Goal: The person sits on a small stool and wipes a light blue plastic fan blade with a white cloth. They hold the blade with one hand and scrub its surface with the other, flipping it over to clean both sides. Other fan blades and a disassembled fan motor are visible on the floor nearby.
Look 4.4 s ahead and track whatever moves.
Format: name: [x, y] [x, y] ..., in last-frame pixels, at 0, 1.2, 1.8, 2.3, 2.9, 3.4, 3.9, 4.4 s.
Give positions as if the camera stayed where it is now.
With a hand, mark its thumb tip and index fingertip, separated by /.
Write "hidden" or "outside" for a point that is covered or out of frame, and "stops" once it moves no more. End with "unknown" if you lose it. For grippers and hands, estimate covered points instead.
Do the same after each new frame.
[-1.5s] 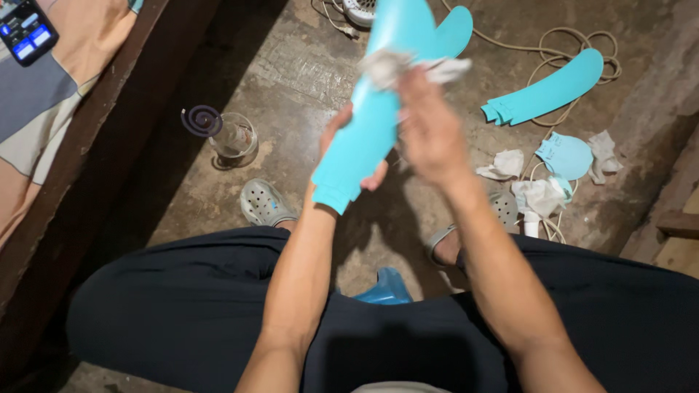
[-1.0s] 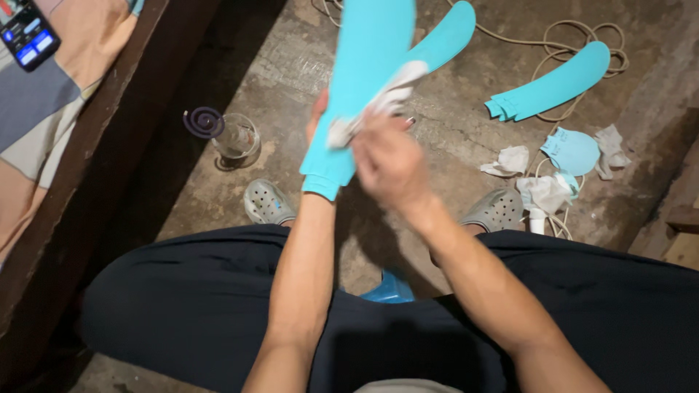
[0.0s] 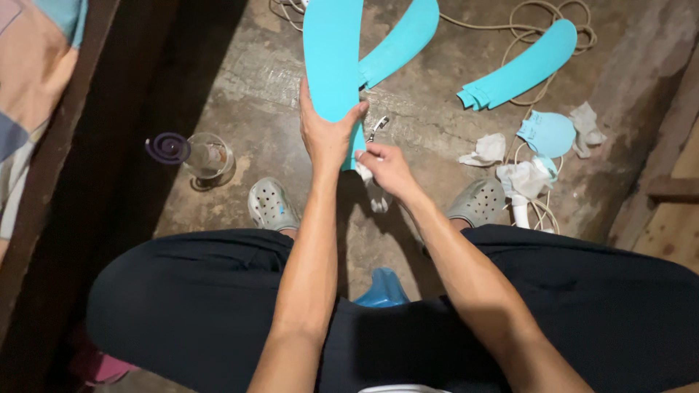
light blue fan blade: [333, 60] [502, 89] [528, 75] [533, 75] [510, 88] [511, 78] stops
white cloth: [371, 183] [462, 157] [472, 137] [476, 134] [457, 149] [462, 142] [437, 123] [391, 98]
left hand: [366, 108]/[309, 76] [438, 141]/[426, 114] [449, 114]/[450, 108] [451, 111]/[456, 102] [450, 123]/[447, 110] [442, 103]/[441, 96] [388, 97]/[386, 95] [347, 103]/[324, 75]
right hand: [358, 152]/[352, 149] [468, 129]/[464, 128] [487, 113]/[482, 116] [494, 110]/[488, 113] [477, 127]/[475, 122] [485, 126]/[477, 121] [457, 108]/[448, 104] [393, 118]/[394, 106]

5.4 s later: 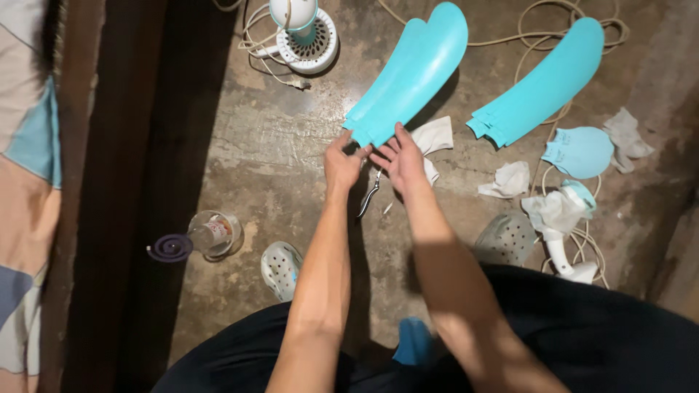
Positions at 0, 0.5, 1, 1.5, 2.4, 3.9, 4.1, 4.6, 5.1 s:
light blue fan blade: [417, 74] [414, 105] [402, 126] [426, 120] [406, 117] [290, 72] [272, 39] [317, 76] [332, 36]
crumpled white wet wipe: [554, 211] [554, 211] [554, 211] [540, 196] [532, 195] [401, 133] [237, 174] [284, 148] [355, 96]
left hand: [371, 147]/[350, 128] [408, 187]/[370, 135] [402, 200]/[388, 166] [416, 199]/[400, 154] [411, 194]/[393, 157] [337, 214]/[294, 155] [337, 215]/[334, 165] [336, 217]/[360, 171] [372, 164]/[289, 114]
right hand: [396, 129]/[392, 124] [405, 163]/[399, 152] [491, 186]/[490, 178] [536, 201]/[552, 183] [543, 196]/[545, 176] [412, 93]/[402, 73] [310, 211]/[283, 196] [389, 122]/[373, 120] [344, 128]/[339, 117]

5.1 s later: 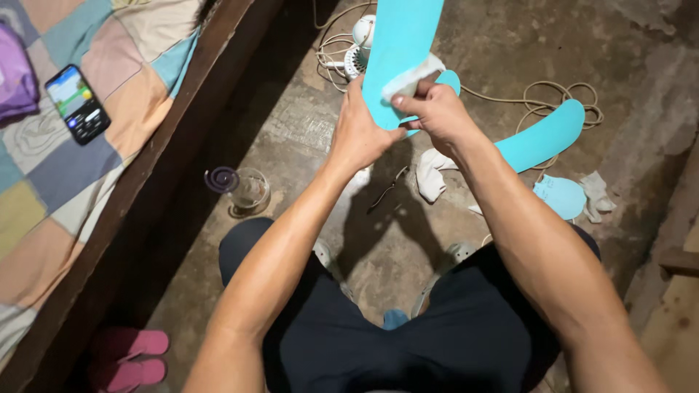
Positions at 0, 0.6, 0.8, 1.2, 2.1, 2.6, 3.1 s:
light blue fan blade: [403, 44] [380, 44] [376, 48] [374, 58] [372, 55] [374, 61] [377, 62]
crumpled white wet wipe: [412, 79] [396, 82] [402, 68] [416, 41] [395, 67] [402, 74] [402, 79]
left hand: [408, 127]/[367, 74] [394, 111]/[350, 59] [392, 108]/[345, 60] [383, 112]/[352, 67] [386, 102]/[354, 65] [394, 109]/[359, 74] [394, 111]/[361, 72]
right hand: [395, 100]/[390, 96] [384, 103]/[380, 100] [385, 88]/[382, 89] [396, 55]/[392, 64] [389, 91]/[388, 85] [391, 101]/[388, 100] [394, 103]/[391, 101]

